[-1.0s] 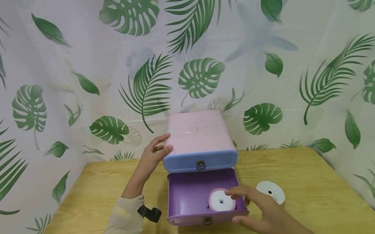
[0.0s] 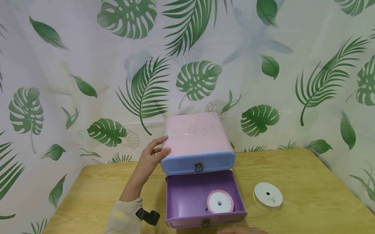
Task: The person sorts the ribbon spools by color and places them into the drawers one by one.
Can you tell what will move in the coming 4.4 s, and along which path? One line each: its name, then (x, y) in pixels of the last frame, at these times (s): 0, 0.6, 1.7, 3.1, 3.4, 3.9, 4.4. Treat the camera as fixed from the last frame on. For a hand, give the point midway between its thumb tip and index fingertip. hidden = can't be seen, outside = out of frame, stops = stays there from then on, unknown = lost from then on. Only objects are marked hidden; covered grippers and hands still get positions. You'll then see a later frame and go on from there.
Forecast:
purple middle drawer: (203, 201) (203, 201) (202, 201) (200, 186) (199, 184) (198, 179) (199, 178)
right hand: (225, 227) (219, 221) (209, 221) (205, 187) (204, 183) (204, 177) (204, 178)

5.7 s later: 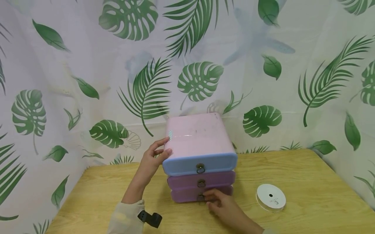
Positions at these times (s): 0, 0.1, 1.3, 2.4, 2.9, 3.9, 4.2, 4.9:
purple bottom drawer: (200, 194) (200, 195) (200, 194) (200, 195) (200, 199) (201, 203) (201, 204) (199, 202)
right hand: (209, 192) (209, 192) (204, 192) (205, 195) (205, 198) (206, 202) (209, 205) (214, 195)

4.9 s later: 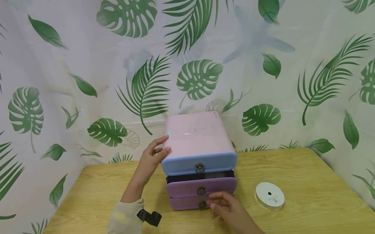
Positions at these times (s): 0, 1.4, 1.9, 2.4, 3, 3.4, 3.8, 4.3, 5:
right hand: (213, 193) (208, 188) (206, 186) (206, 181) (208, 183) (213, 188) (214, 193) (211, 198) (209, 200)

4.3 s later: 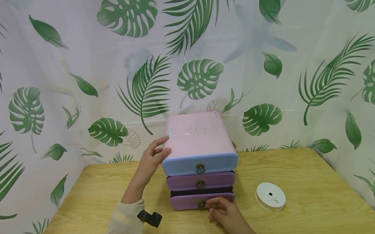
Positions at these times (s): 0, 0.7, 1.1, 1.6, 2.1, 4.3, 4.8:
purple bottom drawer: (201, 199) (201, 200) (201, 199) (201, 199) (201, 199) hidden (205, 213)
right hand: (212, 198) (209, 200) (205, 200) stops

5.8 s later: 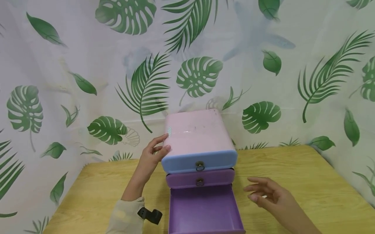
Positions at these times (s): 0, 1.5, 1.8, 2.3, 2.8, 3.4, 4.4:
white ribbon spool: (267, 192) (267, 193) (268, 193) (266, 193) (255, 194) (227, 203) (215, 213)
right hand: (250, 180) (261, 183) (262, 184) (260, 184) (248, 186) (224, 196) (216, 204)

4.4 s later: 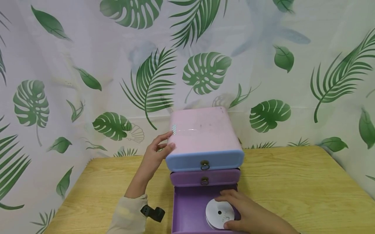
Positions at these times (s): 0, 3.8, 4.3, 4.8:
purple bottom drawer: (206, 211) hidden (208, 204) (207, 200)
white ribbon spool: (220, 213) (216, 200) stops

